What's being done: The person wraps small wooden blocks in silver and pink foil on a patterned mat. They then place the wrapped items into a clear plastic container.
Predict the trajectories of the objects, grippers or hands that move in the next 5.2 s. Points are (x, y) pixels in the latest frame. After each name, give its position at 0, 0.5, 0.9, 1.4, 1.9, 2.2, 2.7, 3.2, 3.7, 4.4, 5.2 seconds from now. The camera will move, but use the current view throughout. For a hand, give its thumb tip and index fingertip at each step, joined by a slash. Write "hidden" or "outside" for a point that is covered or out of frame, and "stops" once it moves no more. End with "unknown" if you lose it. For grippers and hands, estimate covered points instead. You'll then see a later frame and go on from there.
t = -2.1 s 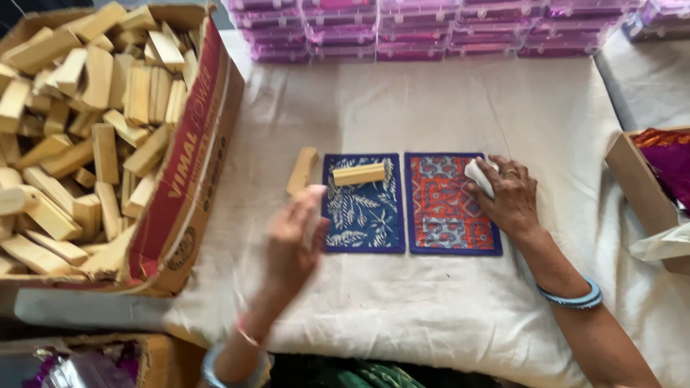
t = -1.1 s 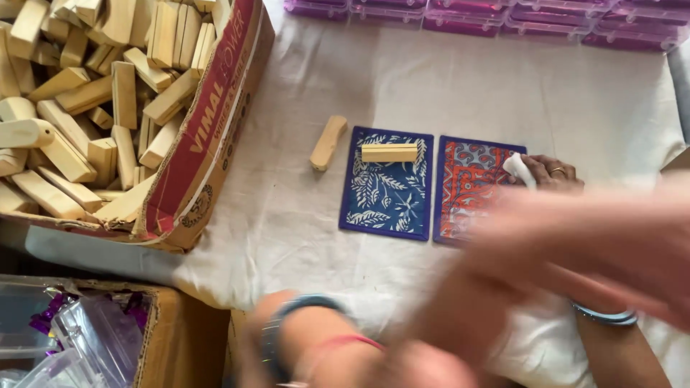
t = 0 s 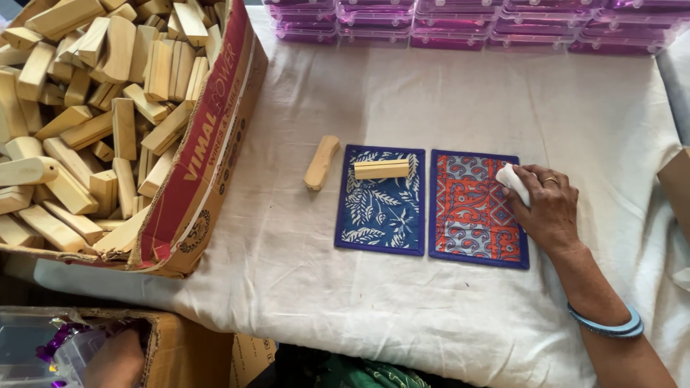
white cloth rag: (512, 182) (512, 181) (512, 181) (516, 180) (584, 176) (606, 189) stops
pink and silver foil sheet: hidden hidden hidden (119, 339) (373, 216) (435, 209) (467, 202) (470, 198) (454, 217) (460, 205) (459, 212)
left hand: (143, 338)/(127, 316) (134, 334)/(117, 315) (130, 327)/(127, 317) (202, 308)/(195, 288) (375, 189)/(383, 175) (436, 178)/(433, 170) (442, 186)/(451, 153) (455, 189)/(447, 176) (422, 168)/(423, 167) (429, 172)/(423, 162) (485, 230)/(490, 189)
right hand: (506, 191)/(516, 168) (506, 190)/(517, 167) (507, 190)/(517, 167) (509, 188)/(521, 166) (575, 170)/(609, 158) (462, 220)/(493, 179) (487, 198)/(489, 183) (488, 196)/(487, 186) (494, 197)/(506, 173) (519, 174)/(517, 187) (515, 176)/(519, 178)

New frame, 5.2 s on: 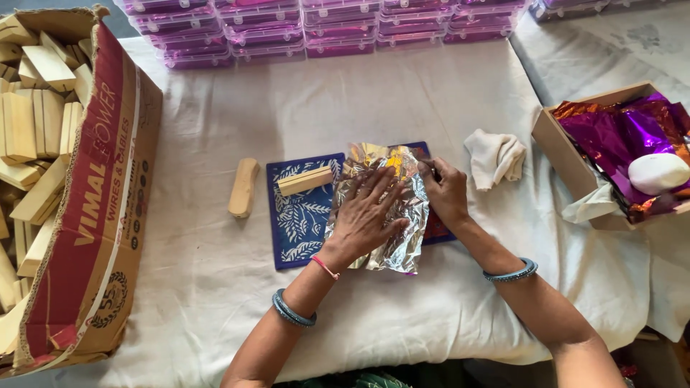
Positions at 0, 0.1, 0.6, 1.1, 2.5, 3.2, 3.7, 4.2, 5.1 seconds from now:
grooved wooden block: (304, 180) (304, 180) (304, 180) (304, 180) (342, 176) (373, 168) (373, 172) (374, 178) (375, 178)
left hand: (405, 220)/(401, 182) (405, 218)/(398, 178) (394, 213)/(383, 172) (396, 204)/(381, 171) (390, 205)/(377, 183) (384, 214)/(382, 180) (351, 185)/(342, 182) (344, 183)/(340, 171) (338, 177)/(324, 139)
right hand: (420, 164)/(424, 165) (421, 163)/(427, 155) (382, 208)/(381, 179) (397, 191)/(402, 168) (348, 187)/(342, 166) (380, 172)/(378, 156) (380, 176)/(377, 161) (381, 181)/(375, 166) (402, 163)/(400, 143)

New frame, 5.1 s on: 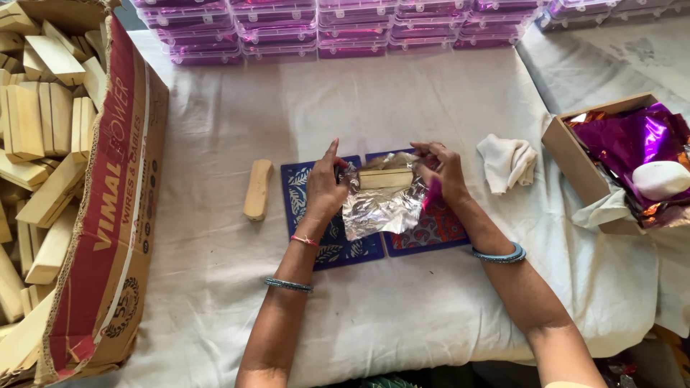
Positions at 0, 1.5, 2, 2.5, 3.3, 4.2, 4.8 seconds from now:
pink and silver foil sheet: (388, 198) (387, 210) (385, 198) (387, 207) stops
left hand: (348, 177)/(336, 138) (357, 177)/(357, 172) (352, 191)/(356, 184) (352, 186)/(355, 183) (346, 184)/(348, 184) (367, 188)/(364, 169) (364, 188)/(363, 167)
right hand: (413, 164)/(412, 144) (400, 183)/(403, 173) (408, 188)/(405, 178) (407, 181)/(408, 182) (406, 183)/(406, 168) (403, 182)/(406, 167) (397, 186)/(406, 168)

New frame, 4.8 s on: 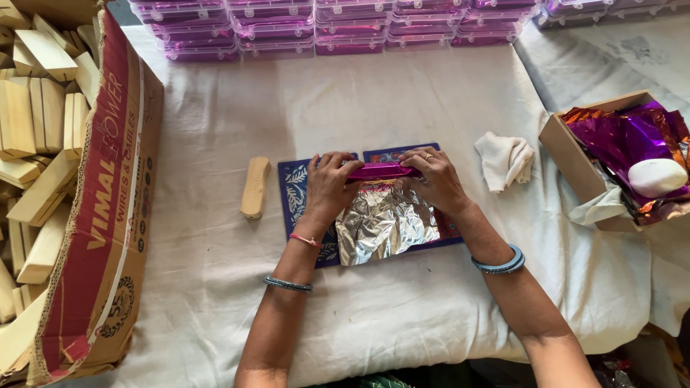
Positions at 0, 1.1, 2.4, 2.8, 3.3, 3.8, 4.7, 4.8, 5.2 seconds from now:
pink and silver foil sheet: (385, 207) (385, 206) (383, 207) (386, 207) (387, 207) (382, 198) (382, 195) stops
left hand: (363, 185)/(362, 164) (364, 181)/(360, 159) (345, 194)/(350, 166) (361, 195)/(360, 176) (360, 191)/(360, 174) (362, 185)/(361, 170) (359, 188)/(360, 169) (358, 188)/(360, 169) (357, 178)/(362, 167)

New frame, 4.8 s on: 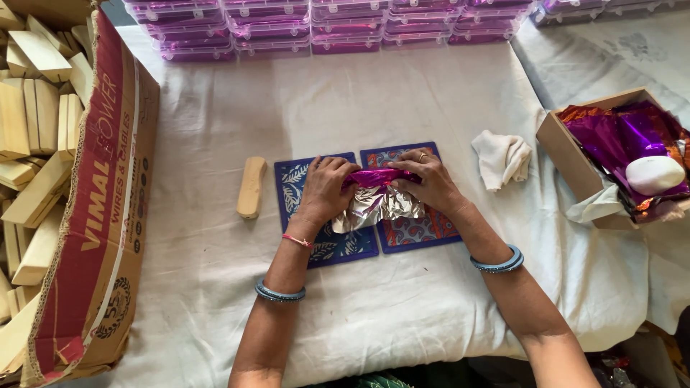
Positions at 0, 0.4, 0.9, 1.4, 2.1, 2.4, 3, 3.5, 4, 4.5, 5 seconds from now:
left hand: (356, 188)/(358, 169) (355, 178)/(360, 167) (349, 182)/(356, 166) (345, 171)/(343, 160) (365, 196)/(361, 177) (366, 196)/(361, 179) (366, 195)/(361, 178) (368, 189)/(365, 168) (364, 190)/(355, 176) (364, 198)/(358, 179) (363, 197)/(358, 184)
right hand: (392, 184)/(390, 165) (392, 179)/(390, 165) (392, 180)/(386, 163) (394, 187)/(389, 166) (396, 192)/(391, 166) (419, 180)/(415, 170) (423, 167)/(422, 158) (396, 187)/(396, 171) (393, 191)/(394, 177) (392, 193)/(391, 177) (396, 192)/(395, 182)

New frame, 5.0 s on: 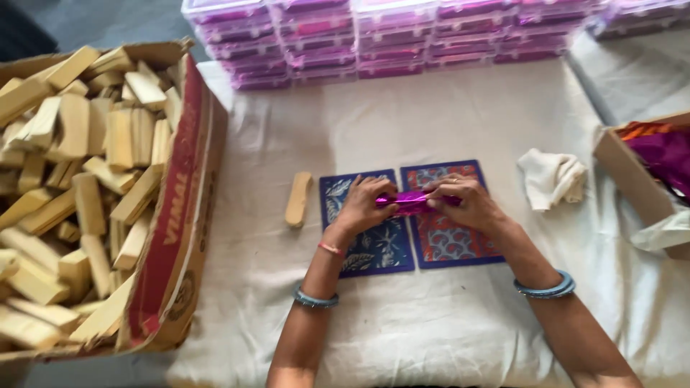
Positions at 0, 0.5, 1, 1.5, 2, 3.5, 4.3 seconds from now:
white cloth rag: (552, 178) (552, 178) (552, 178) (552, 178) (552, 178) (563, 176) (524, 154)
pink and silver foil sheet: (414, 202) (413, 203) (405, 198) (401, 173) (392, 128) stops
left hand: (397, 211)/(392, 198) (396, 214)/(394, 188) (388, 198)/(384, 176) (357, 168)/(353, 152) (364, 171)/(358, 155) (371, 255)/(372, 224) (91, 232)/(74, 210)
right hand: (429, 207)/(428, 197) (427, 215)/(419, 190) (422, 211)/(416, 187) (416, 187)/(414, 165) (405, 137)/(405, 119) (489, 158)/(499, 142) (520, 153)/(521, 149)

